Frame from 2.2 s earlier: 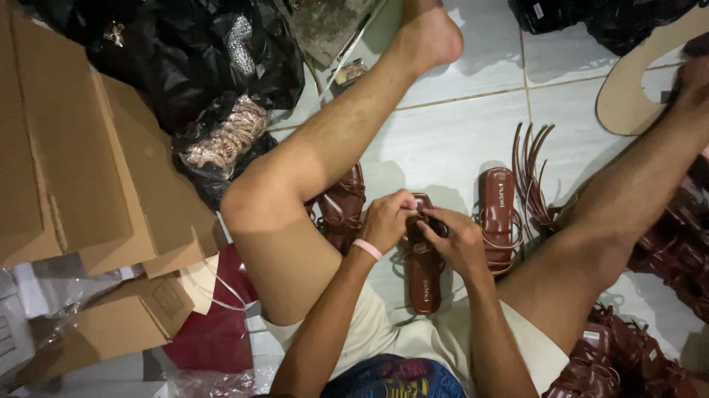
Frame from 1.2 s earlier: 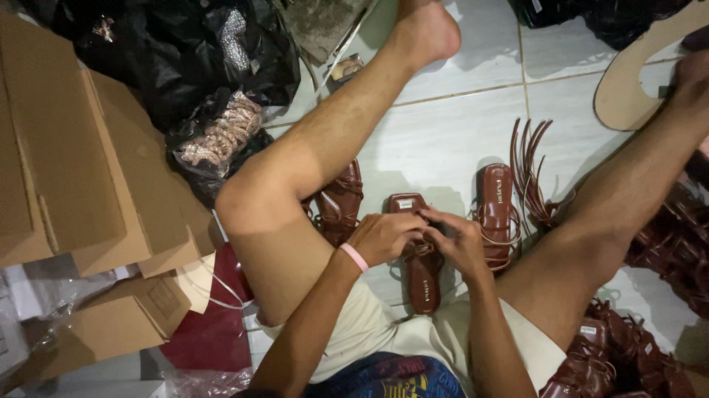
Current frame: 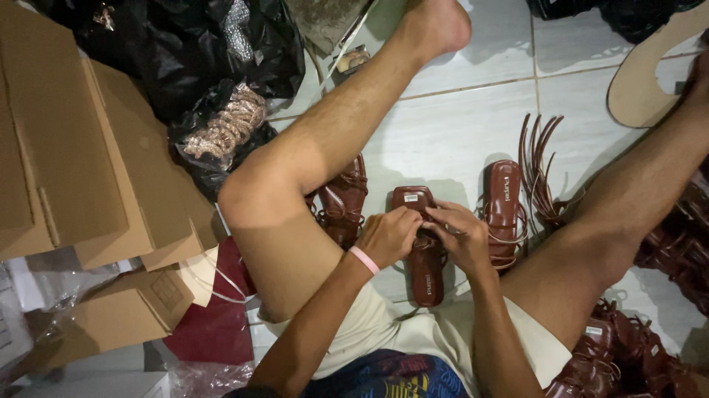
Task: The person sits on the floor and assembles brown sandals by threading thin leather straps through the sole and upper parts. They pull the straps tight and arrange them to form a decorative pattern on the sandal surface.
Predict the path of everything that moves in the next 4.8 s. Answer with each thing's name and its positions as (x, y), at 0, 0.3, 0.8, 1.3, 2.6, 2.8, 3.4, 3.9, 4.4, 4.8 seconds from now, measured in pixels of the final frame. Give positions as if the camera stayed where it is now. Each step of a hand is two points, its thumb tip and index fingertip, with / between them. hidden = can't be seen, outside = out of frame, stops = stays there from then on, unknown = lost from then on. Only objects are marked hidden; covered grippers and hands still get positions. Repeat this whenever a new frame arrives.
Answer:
brown sandal with tied bows: (422, 247) (421, 250) (416, 245) (415, 246) (413, 255) (410, 254) (412, 253) (399, 251) stops
left hand: (417, 224)/(417, 221) (416, 218)/(414, 217) (413, 213)/(411, 211) (417, 216)/(415, 199) (416, 224)/(412, 212) (411, 226)/(423, 214) (414, 230)/(422, 213) (405, 234)/(427, 204) (406, 228)/(406, 212) (407, 226)/(406, 206)

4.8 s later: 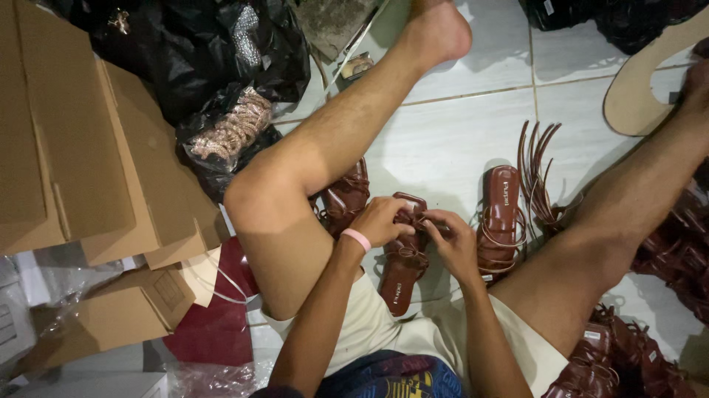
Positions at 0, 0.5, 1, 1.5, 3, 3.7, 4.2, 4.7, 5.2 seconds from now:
left hand: (412, 229)/(411, 208) (411, 221)/(413, 207) (401, 230)/(412, 203) (407, 227)/(403, 218) (415, 208)/(408, 205) (413, 208)/(410, 203) (417, 210)/(414, 204) (415, 208)/(412, 204) (426, 220)/(419, 214)
right hand: (427, 223)/(426, 212) (428, 219)/(424, 208) (426, 230)/(430, 201) (426, 227)/(429, 202) (414, 217)/(417, 204) (418, 232)/(427, 203) (430, 219)/(433, 214) stops

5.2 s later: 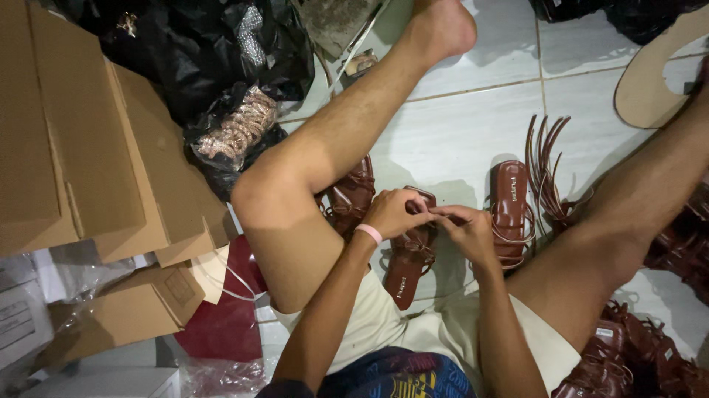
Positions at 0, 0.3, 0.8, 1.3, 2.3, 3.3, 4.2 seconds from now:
left hand: (431, 218)/(424, 211) (430, 218)/(421, 211) (406, 227)/(417, 205) (424, 215)/(421, 205) (425, 227)/(422, 212) (417, 215)/(413, 215) (415, 208)/(408, 210)
right hand: (439, 217)/(434, 207) (433, 215)/(431, 205) (441, 234)/(437, 214) (419, 236)/(428, 205) (437, 231)/(442, 203) (419, 228)/(422, 215) (417, 226)/(422, 220)

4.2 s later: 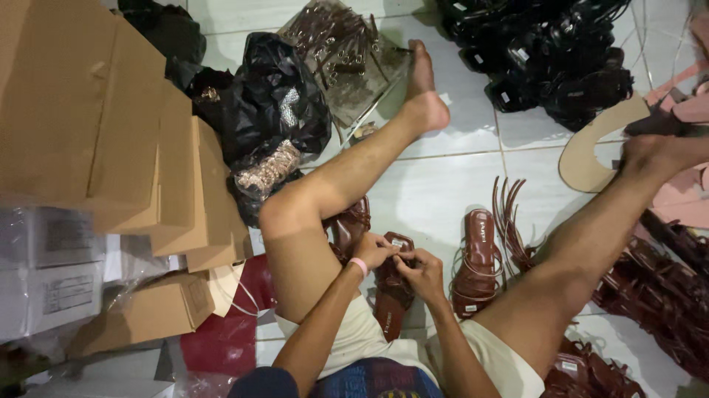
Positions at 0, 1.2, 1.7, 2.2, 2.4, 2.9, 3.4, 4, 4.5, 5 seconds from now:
left hand: (398, 248)/(392, 250) (401, 254)/(401, 247) (399, 256)/(400, 252) (403, 257)/(403, 252) (403, 255)/(404, 248) (398, 254)/(396, 250) (404, 254)/(400, 252) (407, 246)/(402, 247) (405, 244)/(402, 248) (406, 258)/(399, 232)
right hand: (397, 259)/(403, 254) (412, 265)/(404, 257) (413, 265)/(404, 260) (411, 261)/(407, 259) (410, 261)/(408, 260) (415, 272)/(418, 254) (401, 264)/(408, 253) (407, 255)/(412, 247) (405, 254)/(408, 247) (416, 268)/(422, 251)

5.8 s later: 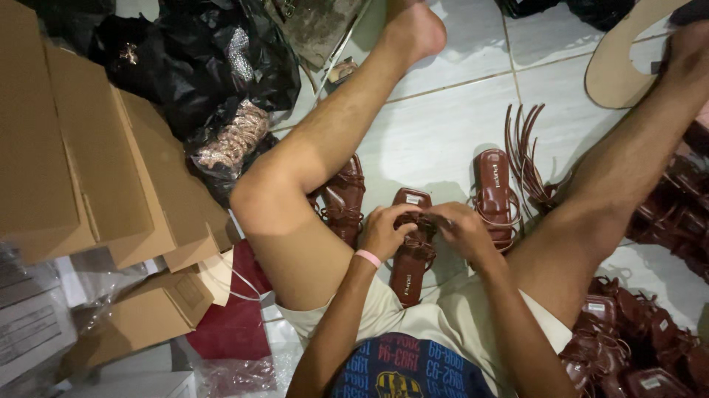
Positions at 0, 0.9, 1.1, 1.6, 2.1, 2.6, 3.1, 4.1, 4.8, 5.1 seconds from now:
brown sandal with tied bows: (411, 248) (413, 242) (412, 242) (410, 243) (412, 243) (413, 245) (414, 243) (431, 244) stops
left hand: (415, 227)/(419, 210) (428, 222)/(424, 214) (427, 223)/(424, 216) (426, 224)/(423, 217) (406, 225)/(413, 201) (424, 227)/(425, 213) (421, 224)/(421, 217) (419, 213)/(421, 192) (397, 190)/(397, 174) (427, 257)/(440, 206)
right hand: (437, 222)/(429, 210) (438, 215)/(433, 205) (437, 214)/(433, 205) (437, 214)/(434, 205) (447, 222)/(446, 209) (436, 230)/(436, 213) (438, 228)/(437, 220) (459, 229)/(453, 211) (539, 189)/(542, 183) (530, 182)/(538, 175)

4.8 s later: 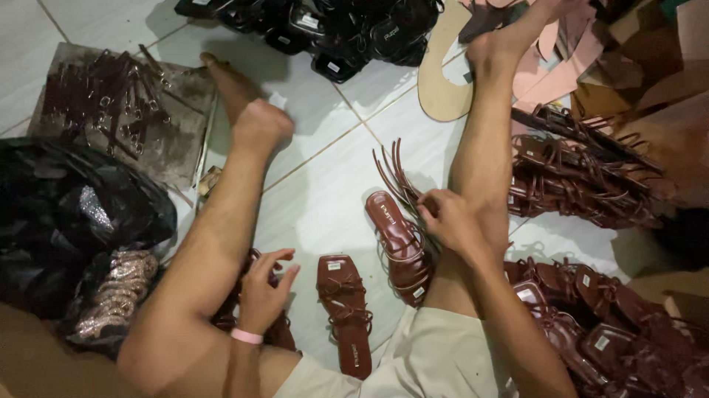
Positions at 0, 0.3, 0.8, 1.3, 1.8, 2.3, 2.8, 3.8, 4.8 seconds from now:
brown sandal with tied bows: (346, 315) (350, 304) (312, 269) (296, 252) stops
brown strappy sandal: (400, 248) (400, 248) (400, 248) (404, 238) (372, 252) (380, 227) (388, 220) (356, 252) (356, 252)
thin brown leather strap: hidden (419, 196) (440, 200) (459, 194) (475, 210) (533, 173) (481, 164) (416, 191) (370, 236)
left hand: (297, 268)/(291, 253) (355, 317)/(343, 265) (309, 272)/(295, 240) (412, 255)/(417, 238) (369, 244)/(373, 246) (382, 243)/(381, 236) (366, 239)/(371, 225) (328, 251)/(327, 238) (361, 258)/(360, 249)
right hand: (422, 208)/(423, 202) (413, 205)/(418, 195) (433, 180)/(437, 177) (463, 169)/(467, 167) (494, 184)/(502, 189) (599, 120)/(600, 130) (481, 138)/(495, 123) (417, 193)/(415, 185) (369, 231)/(365, 224)

